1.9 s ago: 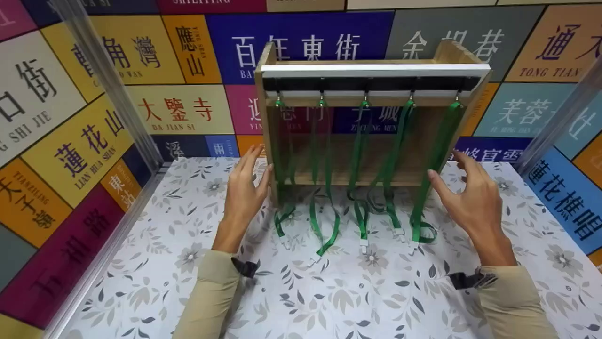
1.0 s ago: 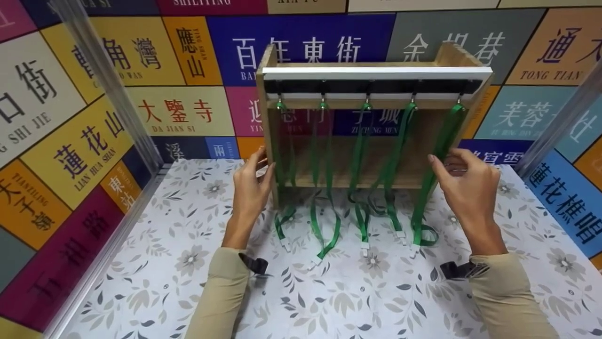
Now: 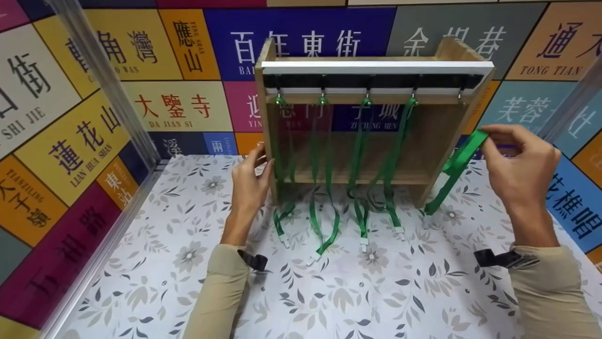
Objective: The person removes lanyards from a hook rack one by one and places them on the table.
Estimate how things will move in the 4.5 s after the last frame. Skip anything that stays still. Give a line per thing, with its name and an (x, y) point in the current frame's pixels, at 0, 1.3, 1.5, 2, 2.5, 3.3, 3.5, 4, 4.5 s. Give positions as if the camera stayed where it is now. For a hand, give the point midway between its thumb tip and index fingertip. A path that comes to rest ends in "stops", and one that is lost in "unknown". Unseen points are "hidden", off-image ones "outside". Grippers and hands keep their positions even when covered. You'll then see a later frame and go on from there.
green lanyard: (456, 169) (456, 199) (454, 206) (454, 214) (452, 219) (468, 213) stops
green lanyard: (388, 169) (388, 169) (388, 169) (388, 169) (388, 169) (388, 169) (388, 169) (388, 169) (399, 177)
right hand: (491, 126) (482, 175) (478, 179) (472, 196) (458, 203) (427, 175) (410, 166) (402, 142) (426, 134)

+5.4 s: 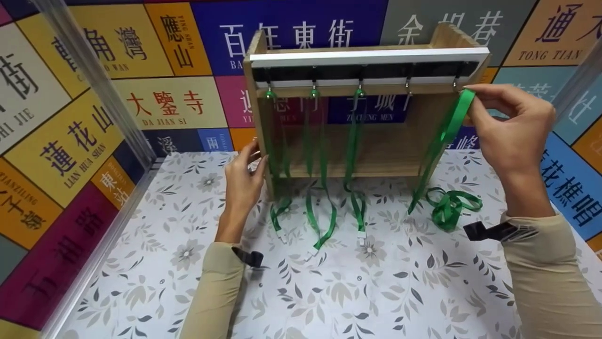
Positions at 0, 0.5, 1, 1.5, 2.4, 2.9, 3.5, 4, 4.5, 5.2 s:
green lanyard: (440, 149) (435, 171) (426, 206) (409, 215) (401, 223) (393, 224) stops
right hand: (471, 87) (452, 135) (446, 171) (414, 188) (406, 204) (398, 206) (391, 191) (365, 148) (357, 133) (358, 128)

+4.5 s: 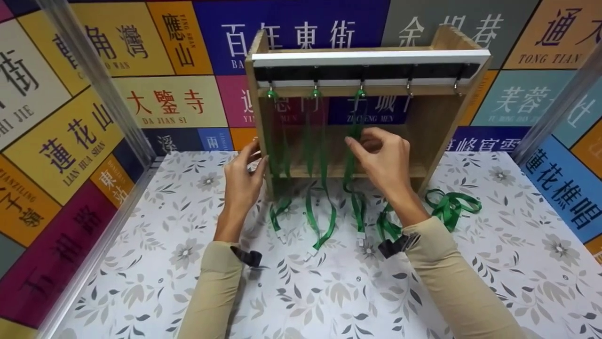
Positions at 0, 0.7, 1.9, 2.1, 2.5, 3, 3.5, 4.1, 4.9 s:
green lanyard: (351, 166) (341, 166) (347, 211) (345, 217) (337, 227) (335, 228) (339, 220) stops
left hand: (272, 143) (271, 144) (271, 144) (272, 144) (271, 144) (272, 144) (272, 145) (271, 146) (312, 146)
right hand: (357, 134) (359, 128) (359, 190) (348, 200) (339, 217) (340, 221) (388, 168) (455, 135) (449, 136)

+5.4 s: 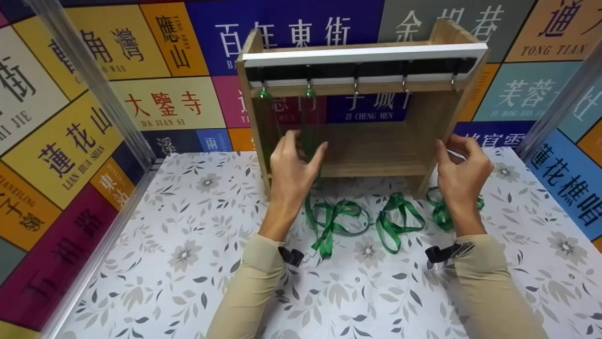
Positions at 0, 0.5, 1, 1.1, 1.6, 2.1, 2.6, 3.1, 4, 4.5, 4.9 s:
green lanyard: (313, 171) (301, 165) (289, 171) (282, 168) (290, 195) (276, 229) (285, 248) (285, 261) (280, 251) stops
green lanyard: (270, 137) (270, 137) (270, 137) (270, 137) (270, 137) (270, 137) (270, 137) (270, 137) (270, 137) (276, 170) (274, 167)
left hand: (322, 135) (306, 133) (288, 119) (283, 118) (292, 148) (279, 189) (295, 216) (303, 242) (277, 147) (285, 149) (279, 143)

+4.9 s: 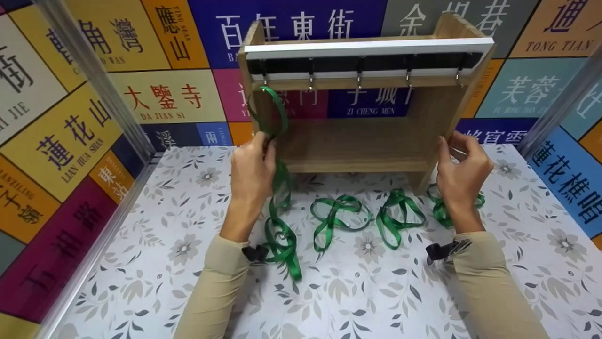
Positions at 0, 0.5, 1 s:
green lanyard: (277, 160) (260, 162) (237, 156)
left hand: (280, 137) (251, 114) (231, 113)

